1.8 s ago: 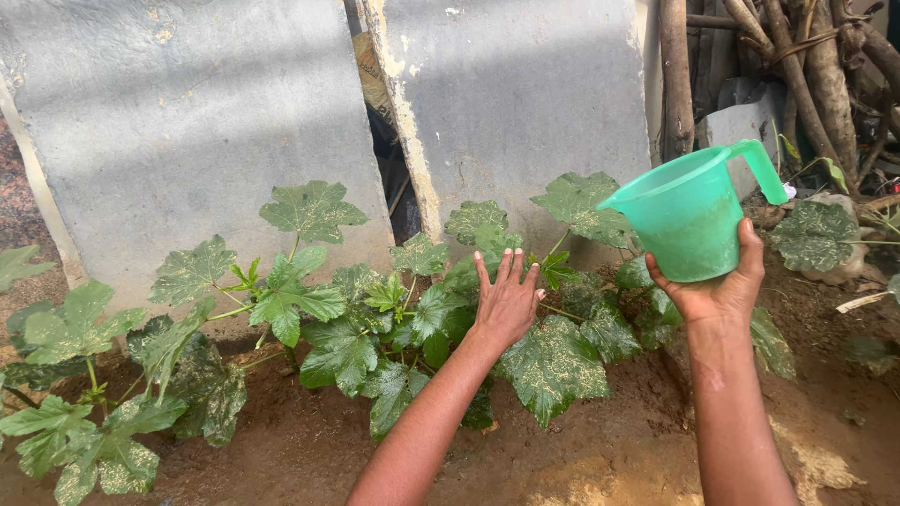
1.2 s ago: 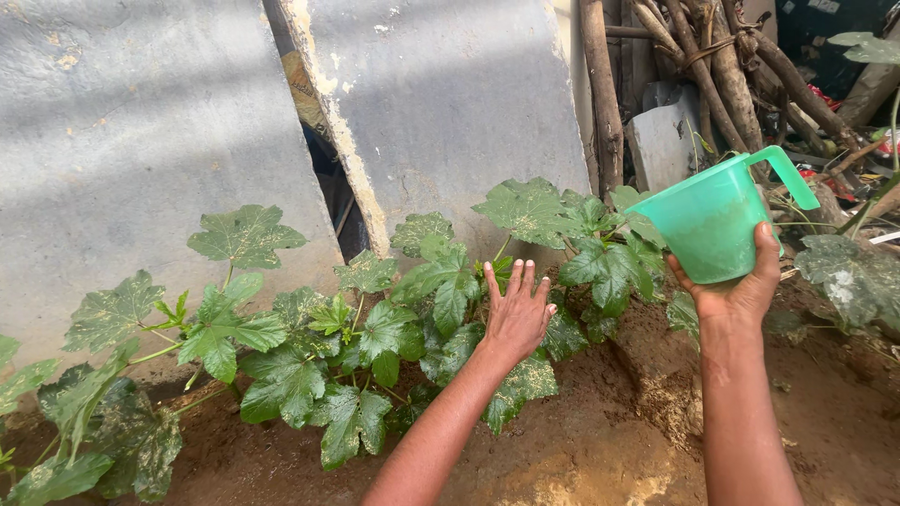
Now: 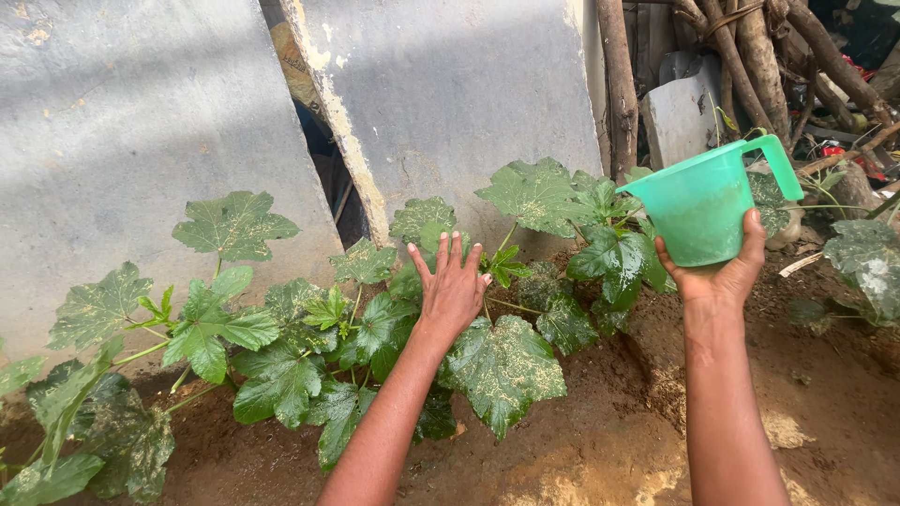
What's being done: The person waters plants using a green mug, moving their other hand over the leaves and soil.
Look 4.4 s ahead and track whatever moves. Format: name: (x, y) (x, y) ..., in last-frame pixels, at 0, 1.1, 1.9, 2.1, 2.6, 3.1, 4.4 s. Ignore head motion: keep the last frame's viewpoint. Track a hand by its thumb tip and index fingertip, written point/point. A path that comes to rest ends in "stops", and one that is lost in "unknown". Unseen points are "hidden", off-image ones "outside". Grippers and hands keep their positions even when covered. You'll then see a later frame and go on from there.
green plastic mug: (696, 208) (560, 208) (542, 198) (514, 200) (458, 207) (402, 219) (328, 209)
left hand: (482, 277)/(474, 248) (445, 275)/(435, 253) (388, 289)/(386, 259) (358, 302)/(356, 264) (316, 336)/(316, 289) (332, 331)/(338, 284) (190, 340)/(180, 303)
right hand: (752, 213)/(726, 201) (602, 206)/(587, 203) (600, 196)/(566, 192) (573, 197)/(539, 191) (500, 201)/(486, 195) (432, 212)/(431, 206) (348, 202)/(365, 197)

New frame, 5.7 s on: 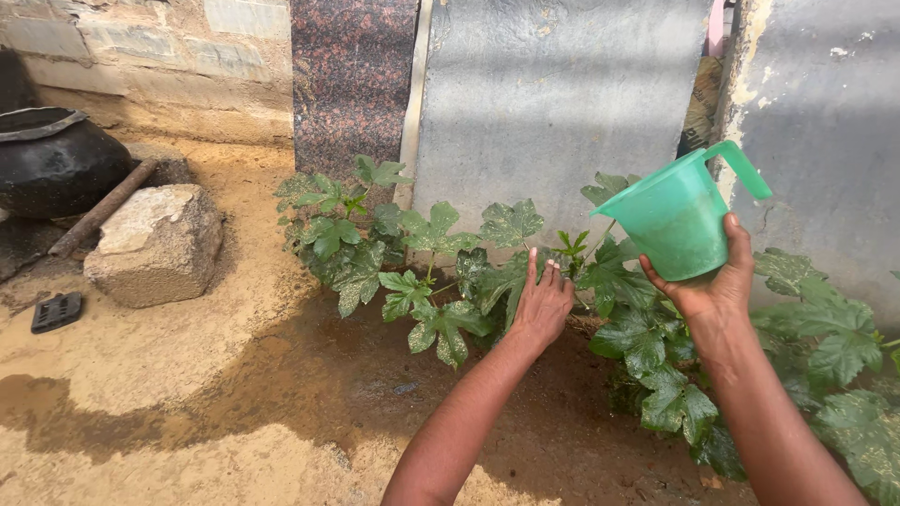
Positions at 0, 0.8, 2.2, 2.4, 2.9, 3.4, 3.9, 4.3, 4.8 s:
green plastic mug: (672, 219) (543, 224) (485, 230) (464, 227) (420, 213) (385, 208) (384, 193) (428, 199) (488, 247)
left hand: (556, 300)/(560, 285) (404, 281)/(407, 268) (348, 295)/(337, 256) (353, 295)/(350, 299) (358, 321)/(353, 322) (360, 351)/(344, 348) (362, 350)/(344, 346) (344, 312)/(334, 316) (377, 285)/(381, 267)
right hand: (726, 221)/(700, 220) (585, 224)/(571, 223) (515, 227)/(511, 227) (490, 223)/(492, 224) (441, 209)/(446, 212) (401, 201)/(412, 201) (400, 190)/(408, 190) (450, 198)/(458, 198) (516, 247)/(519, 245)

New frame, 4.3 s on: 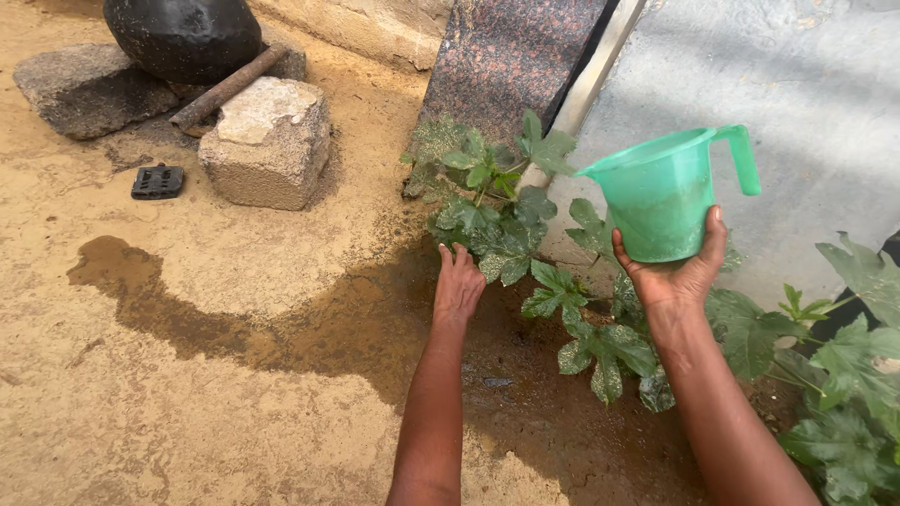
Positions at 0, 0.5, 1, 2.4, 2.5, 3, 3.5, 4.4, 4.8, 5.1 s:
green plastic mug: (655, 198) (713, 280) (709, 280) outside outside outside outside outside outside outside
left hand: (471, 279)/(459, 281) (523, 265)/(532, 246) (555, 289)/(572, 262) (725, 332)/(739, 300) (718, 330)/(739, 302) (724, 342)/(743, 332) (725, 359)/(733, 340) (886, 441)/outside (869, 456)/outside (828, 463)/(873, 441)
right hand: (712, 214)/(679, 205) (783, 303)/(738, 284) (769, 301)/(731, 287) outside outside outside outside outside outside outside

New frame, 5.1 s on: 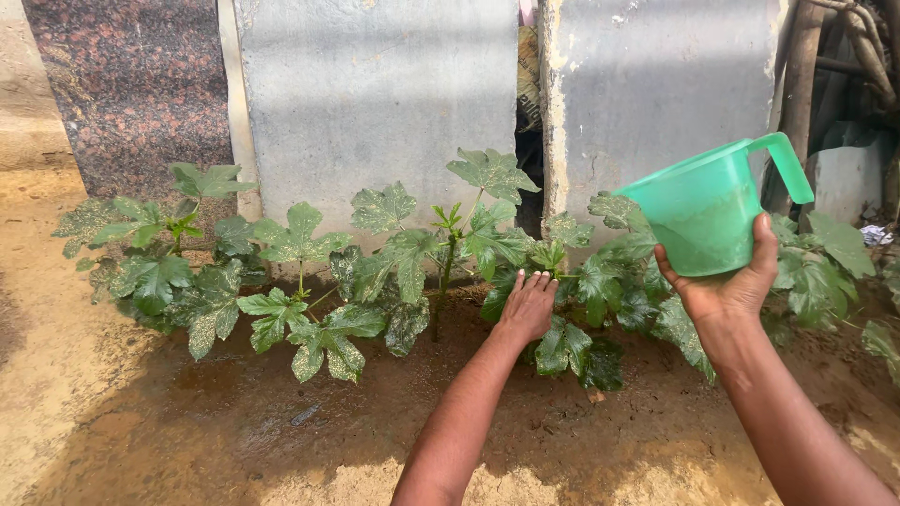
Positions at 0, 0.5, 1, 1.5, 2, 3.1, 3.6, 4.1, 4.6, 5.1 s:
green plastic mug: (696, 211) (668, 247) (666, 243) (668, 243) (679, 239) (818, 226) (797, 241) (789, 244) (792, 243) outside
left hand: (539, 310)/(552, 279) (549, 286)/(557, 264) (560, 276)/(570, 260) (539, 284)/(547, 261) (533, 283)/(541, 264) (584, 309)/(588, 288) (609, 327)/(616, 300) (607, 328)/(616, 301) (610, 324)/(610, 297) (658, 300)/(660, 279)
right hand: (762, 216)/(724, 205) (717, 251)/(689, 245) (718, 248)/(688, 243) (719, 248)/(693, 244) (729, 245)/(701, 242) (886, 234)/(839, 229) (860, 246)/(817, 239) (842, 251)/(808, 248) (855, 250)/(811, 246) outside

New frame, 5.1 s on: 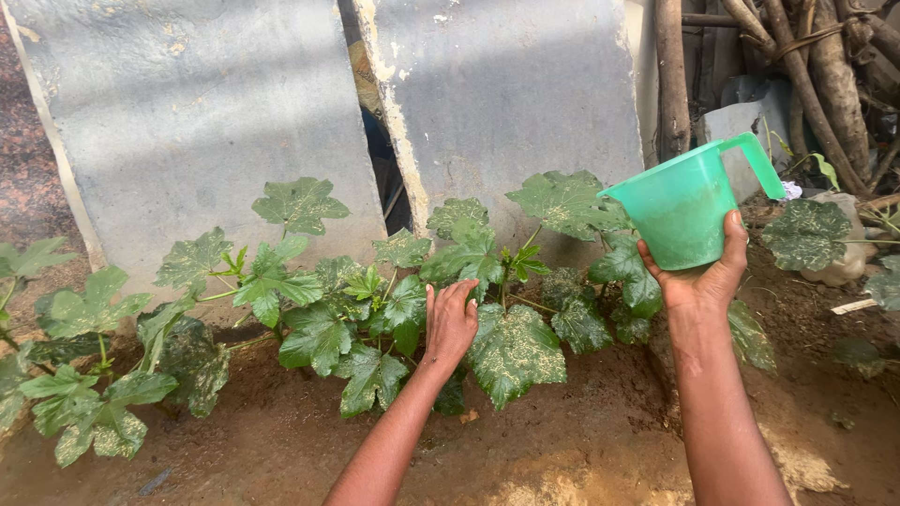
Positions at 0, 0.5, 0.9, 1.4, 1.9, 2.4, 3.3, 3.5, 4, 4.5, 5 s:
green plastic mug: (676, 209) (733, 228) (749, 239) (746, 236) (721, 238) (721, 235) (704, 206) (655, 203) (570, 217) (561, 214) (545, 216)
left hand: (470, 303)/(473, 281) (574, 302)/(584, 282) (617, 327)/(604, 323) (615, 363)/(618, 352) (606, 383)/(607, 372) (603, 383)/(610, 372) (482, 266)/(485, 265) (485, 266)/(489, 268) (492, 256)/(492, 240) (475, 257)/(480, 248) (385, 272)/(403, 256)
right hand: (730, 217)/(708, 209) (791, 238)/(763, 228) (799, 252)/(786, 247) (794, 249)/(792, 256) (760, 246)/(773, 253) (769, 244)/(760, 245) (772, 210)/(736, 203) (715, 207)/(685, 201) (609, 217)/(599, 215) (601, 212)/(587, 213) (589, 212)/(578, 213)

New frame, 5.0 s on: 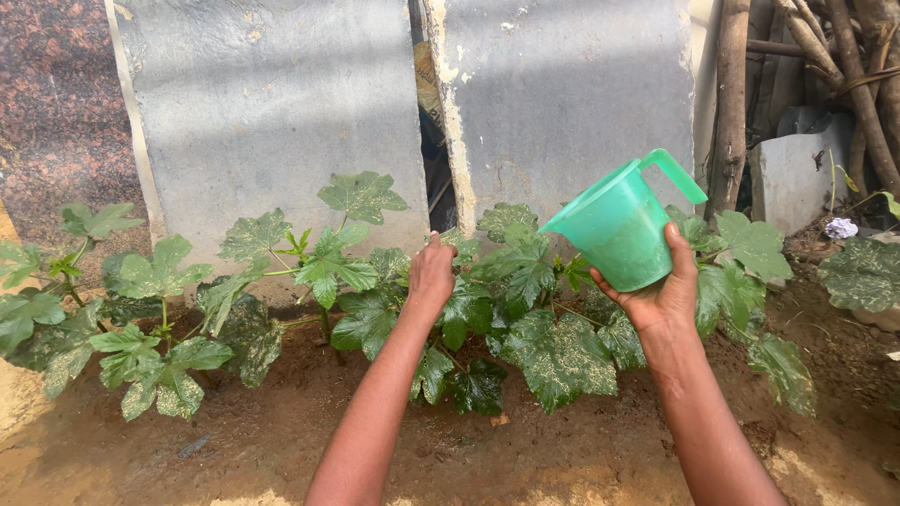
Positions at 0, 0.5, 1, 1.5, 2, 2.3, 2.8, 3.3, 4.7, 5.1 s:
green plastic mug: (615, 229) (543, 228) (495, 229) (485, 227) (463, 215) (423, 205) (376, 206) (359, 209) (350, 208) (399, 214)
left hand: (435, 269)/(454, 254) (427, 264)/(430, 247) (402, 261)/(405, 247) (411, 260)/(412, 245) (454, 232)/(422, 213) (427, 215)/(390, 191) (376, 207)/(338, 195) (358, 209)/(322, 206) (345, 208)/(319, 204) (400, 221)/(367, 196)
right hand: (667, 230)/(646, 230) (582, 227)/(572, 226) (523, 227)/(525, 230) (511, 225)/(515, 227) (499, 217)/(497, 215) (477, 206)/(454, 196) (419, 213)/(418, 209) (396, 229)/(401, 214) (387, 231)/(407, 211) (427, 227)/(436, 214)

